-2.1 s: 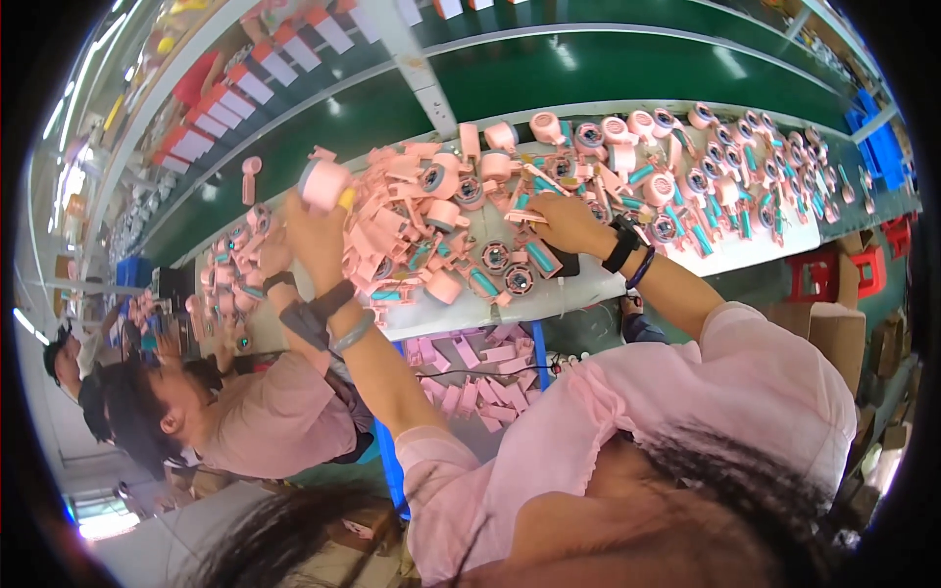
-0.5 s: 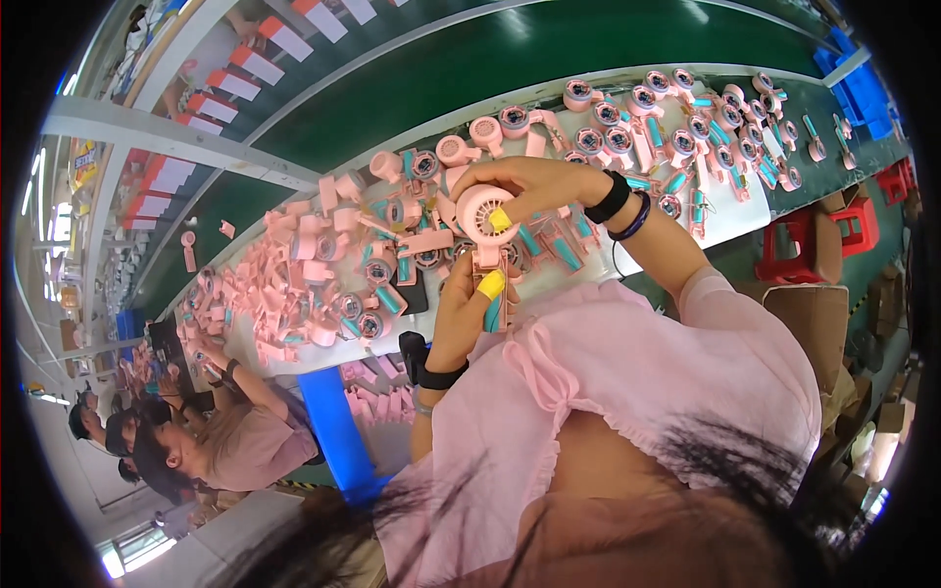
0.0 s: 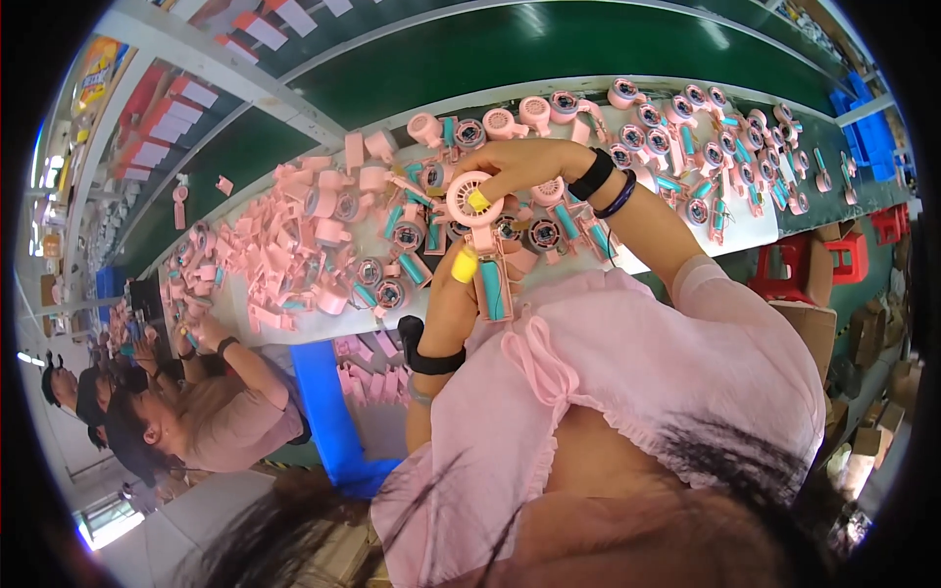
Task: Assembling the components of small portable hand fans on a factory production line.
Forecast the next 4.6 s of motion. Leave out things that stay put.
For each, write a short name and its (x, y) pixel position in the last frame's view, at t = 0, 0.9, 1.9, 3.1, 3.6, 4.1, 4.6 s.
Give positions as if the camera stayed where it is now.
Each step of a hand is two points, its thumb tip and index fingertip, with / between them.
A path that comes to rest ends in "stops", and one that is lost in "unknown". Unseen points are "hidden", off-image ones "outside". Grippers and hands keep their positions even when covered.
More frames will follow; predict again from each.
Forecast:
pink round fan head housing: (473, 197) (407, 221) (343, 320) (323, 310) (316, 328) (299, 322) (314, 306)
pink fan body with teal battery: (491, 285) (451, 286) (397, 319) (370, 308) (362, 324) (341, 310) (358, 306)
left hand: (472, 246)/(495, 235) (406, 229)/(422, 207) (352, 313)/(346, 302) (325, 306)/(324, 297) (317, 325)/(319, 314) (303, 316)/(300, 302) (320, 301)/(316, 286)
right hand: (476, 205)/(460, 201) (402, 202)/(385, 205) (399, 326)/(377, 305) (302, 250)/(291, 253) (292, 243)/(283, 244) (352, 308)/(329, 283) (374, 316)/(351, 291)

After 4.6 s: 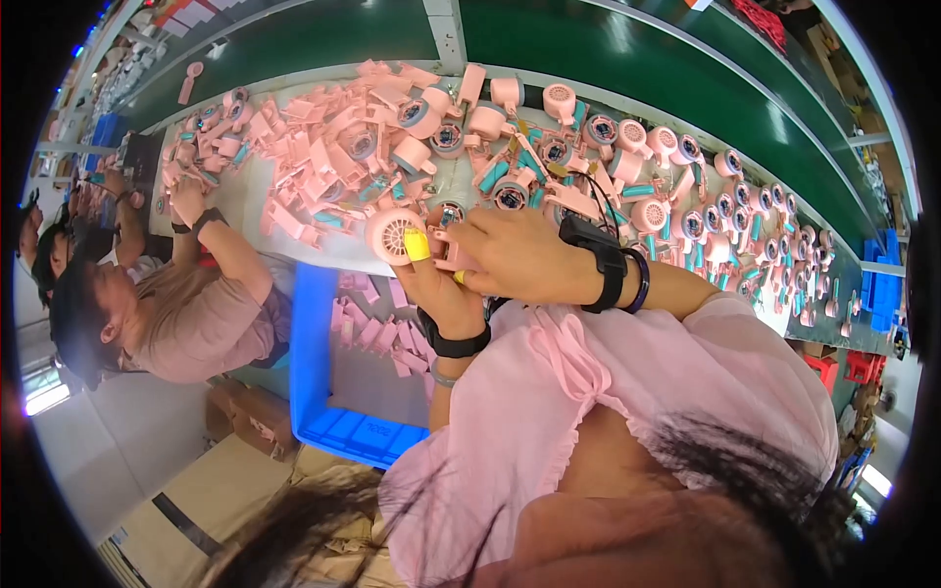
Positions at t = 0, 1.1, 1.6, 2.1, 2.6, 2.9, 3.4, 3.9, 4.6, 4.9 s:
pink round fan head housing: (396, 235) (419, 223) (417, 218) (424, 216) (426, 216) (436, 209) (405, 205) (398, 249) (525, 157) (574, 75)
pink fan body with teal battery: (453, 256) (481, 252) (482, 244) (483, 237) (472, 237) (475, 238) (479, 240) (485, 251) (568, 213) (578, 156)
pink handle cover: (459, 253) hidden hidden (502, 232) (471, 233) (482, 233) (480, 232) (483, 262) (569, 210) (579, 155)
left hand: (412, 233)/(404, 212) (434, 224)/(428, 209) (439, 217)/(430, 199) (445, 219)/(433, 197) (447, 219)/(438, 196) (462, 215)/(444, 198) (448, 211)/(423, 185) (428, 247)/(414, 197) (580, 194)/(559, 156) (578, 118)/(560, 91)
right hand: (471, 275)/(455, 236) (535, 299)/(507, 281) (525, 293)/(505, 277) (505, 254)/(493, 210) (490, 258)/(486, 223) (490, 253)/(485, 220) (507, 248)/(498, 229) (525, 293)/(506, 272) (578, 232)/(555, 222) (604, 206)/(592, 192)

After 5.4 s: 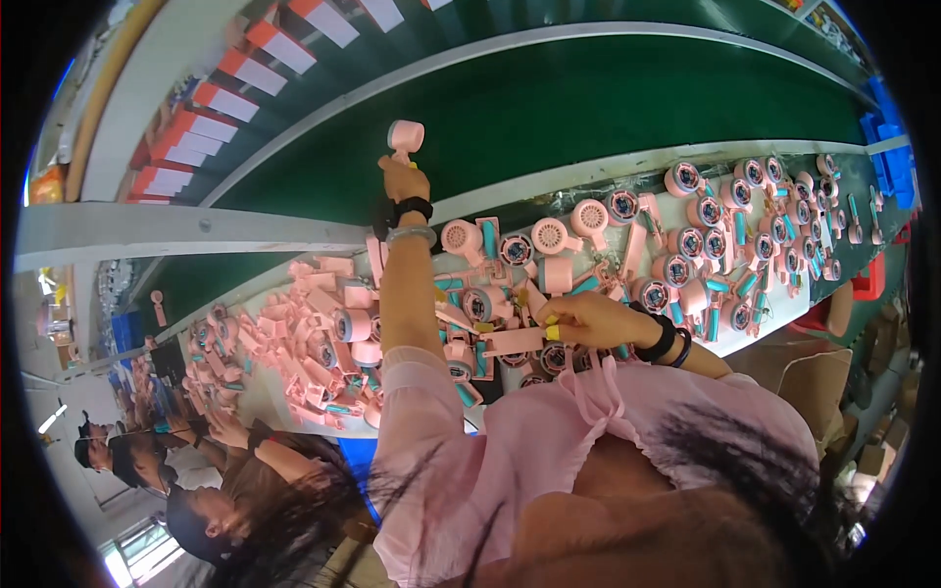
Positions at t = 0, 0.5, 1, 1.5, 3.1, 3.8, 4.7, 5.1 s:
pink fan body with teal battery: (400, 162) (314, 478) stops
pink handle cover: (400, 162) (314, 478) stops
pink round fan head housing: (353, 325) (353, 325) (353, 325) (344, 327) (516, 432) (476, 426) (441, 438) (412, 436)
pink fan body with teal battery: hidden hidden (532, 396) (526, 397) (473, 433) (500, 450) (490, 445) (478, 438)
left hand: (407, 166)/(387, 159) (384, 319)/(380, 294) (357, 351)/(342, 345) (363, 313)/(338, 319) (477, 435)/(477, 408) (499, 436)/(501, 418) (447, 417)/(451, 388) (417, 418)/(420, 390)
right hand: (551, 338)/(543, 324) (544, 356)/(535, 345) (529, 407)/(522, 394) (516, 404)/(511, 392) (544, 413)/(483, 373) (434, 406)/(465, 372) (398, 419)/(419, 391) (450, 404)/(434, 393)

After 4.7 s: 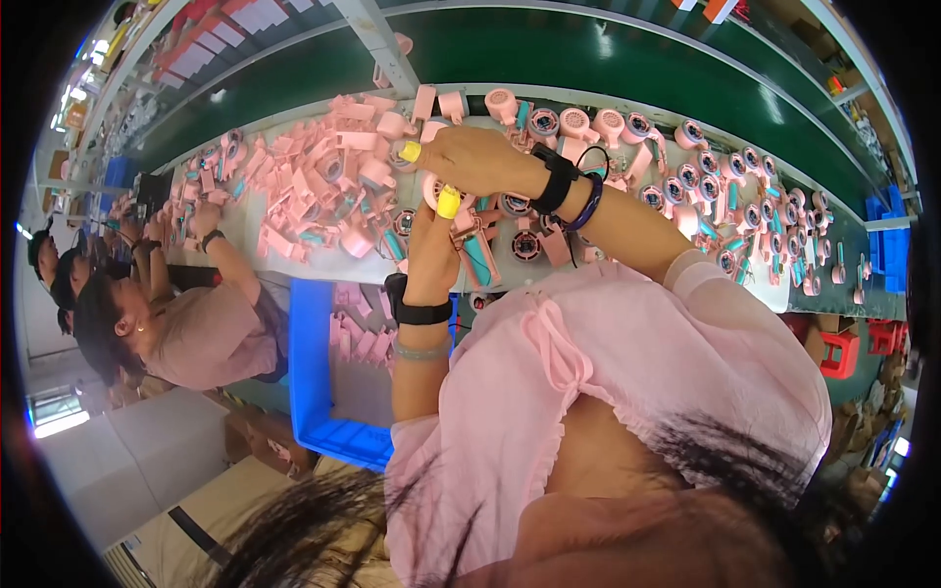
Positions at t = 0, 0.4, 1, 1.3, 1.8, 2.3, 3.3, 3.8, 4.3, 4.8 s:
pink round fan head housing: (445, 190) (413, 193) (399, 202) (411, 203) (393, 211) (391, 222) (381, 236) (384, 241) (376, 249) (359, 258)
pink fan body with teal battery: (476, 256) (465, 249) (449, 241) (450, 238) (459, 248) (457, 257) (442, 254) (450, 261) (437, 273) (442, 268)
left hand: (452, 192)/(461, 181) (418, 193)/(429, 179) (402, 202)/(412, 190) (412, 203)/(425, 194) (399, 212)/(407, 200) (395, 222)/(402, 209) (390, 238)/(391, 224) (392, 246)/(401, 228) (389, 257)/(396, 233) (368, 266)/(377, 237)
right hand: (411, 160)/(430, 173) (468, 161)/(450, 163) (471, 256)/(450, 247) (487, 256)/(467, 248) (475, 236)/(447, 214) (456, 257)/(436, 230) (447, 267)/(423, 236) (455, 263)/(424, 239) (460, 280)/(420, 248) (463, 266)/(441, 223)

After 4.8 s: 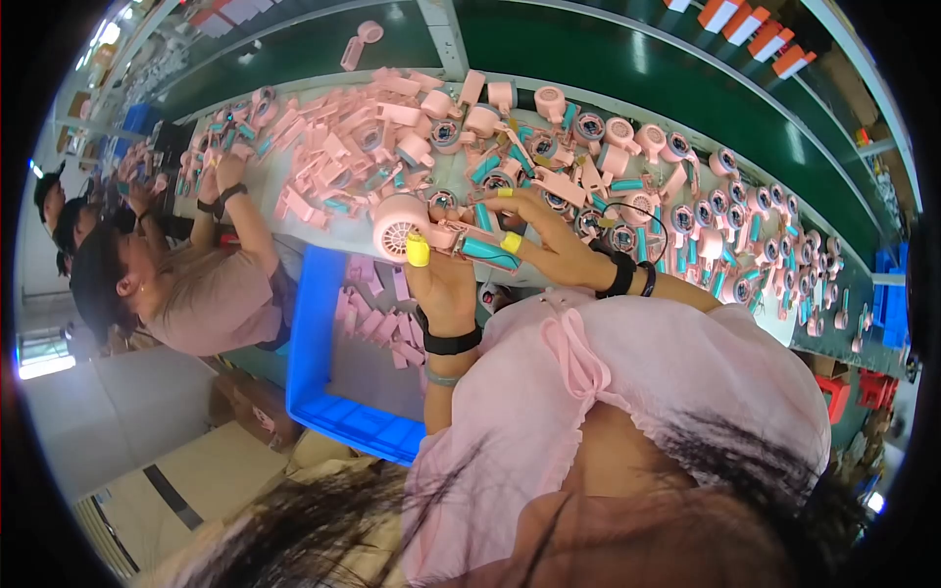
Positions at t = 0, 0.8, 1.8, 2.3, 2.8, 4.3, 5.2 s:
pink round fan head housing: (400, 228) (379, 246) (395, 238) (392, 232) (405, 233) (411, 242) (411, 252)
pink fan body with teal battery: (485, 251) (452, 250) (472, 243) (475, 239) (464, 247) (471, 257) (483, 257)
left hand: (409, 238)/(421, 209) (390, 253)/(400, 220) (423, 245)/(417, 217) (417, 236)/(417, 213) (437, 237)/(424, 214) (437, 246)/(433, 220) (448, 257)/(436, 232)
right hand: (506, 253)/(490, 206) (469, 249)/(449, 219) (459, 230)/(454, 222) (480, 244)/(451, 223) (486, 253)/(466, 237) (486, 257)/(460, 243) (479, 243)/(477, 233)

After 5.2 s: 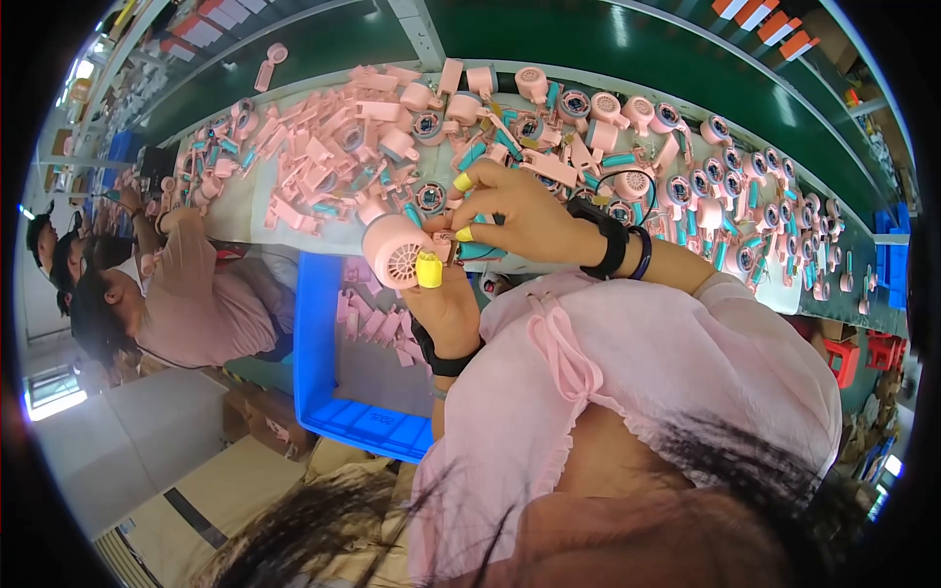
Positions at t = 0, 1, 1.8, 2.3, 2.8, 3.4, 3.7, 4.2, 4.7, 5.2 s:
pink round fan head housing: (398, 251) (392, 254) (383, 255) (373, 249) (371, 249) (374, 245) (386, 253) (353, 301) (324, 332) (316, 328)
pink fan body with teal battery: (473, 248) (462, 253) (452, 251) (451, 241) (441, 244) (444, 241) (444, 251) (408, 286) (367, 305) (358, 296)
left hand: (437, 252)/(422, 228) (421, 253)/(416, 227) (413, 256)/(422, 224) (384, 259)/(394, 221) (386, 254)/(390, 217) (396, 246)/(395, 215) (404, 255)/(400, 233) (359, 301)/(362, 281) (329, 333)/(331, 313) (320, 327)/(320, 309)
right hand: (468, 235)/(465, 224) (485, 272)/(439, 238) (488, 264)/(435, 233) (480, 260)/(440, 229) (474, 244)/(437, 233) (477, 245)/(436, 229) (464, 259)/(435, 240) (366, 223)/(352, 216) (292, 223)/(285, 196) (289, 213)/(279, 191)

